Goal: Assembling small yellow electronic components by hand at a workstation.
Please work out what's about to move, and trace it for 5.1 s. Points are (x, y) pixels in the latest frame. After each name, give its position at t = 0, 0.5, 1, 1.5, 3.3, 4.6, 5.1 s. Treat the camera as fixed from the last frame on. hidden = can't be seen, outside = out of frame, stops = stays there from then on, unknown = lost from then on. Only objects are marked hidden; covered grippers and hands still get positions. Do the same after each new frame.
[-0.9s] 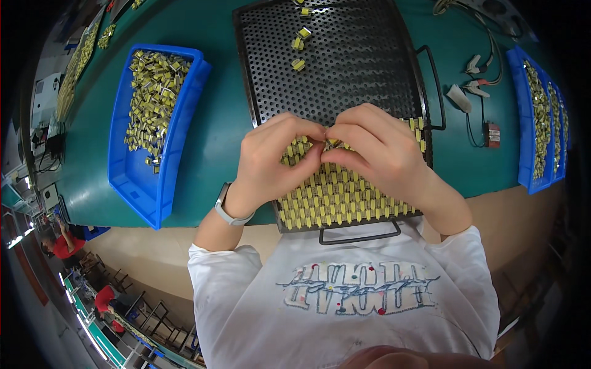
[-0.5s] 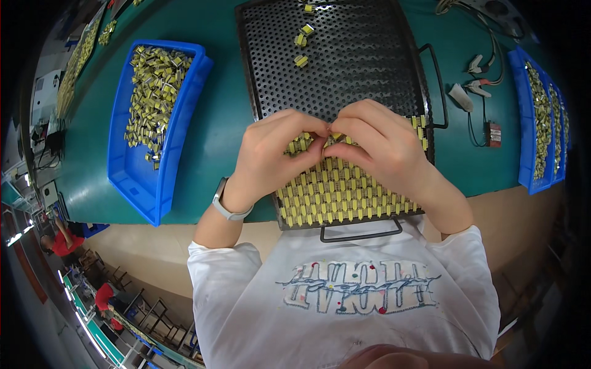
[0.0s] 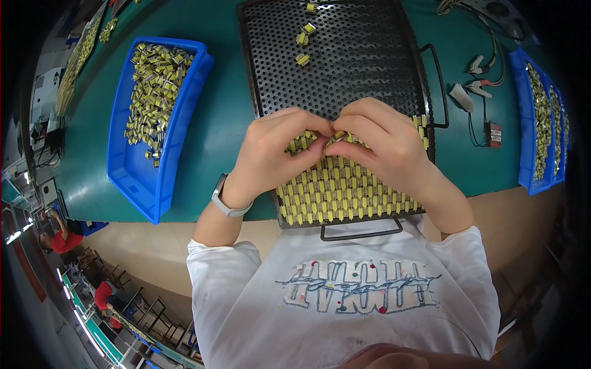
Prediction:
small yellow electronic component: (338, 136) (339, 137) (337, 129) (330, 132) (329, 137) (329, 131) (279, 100)

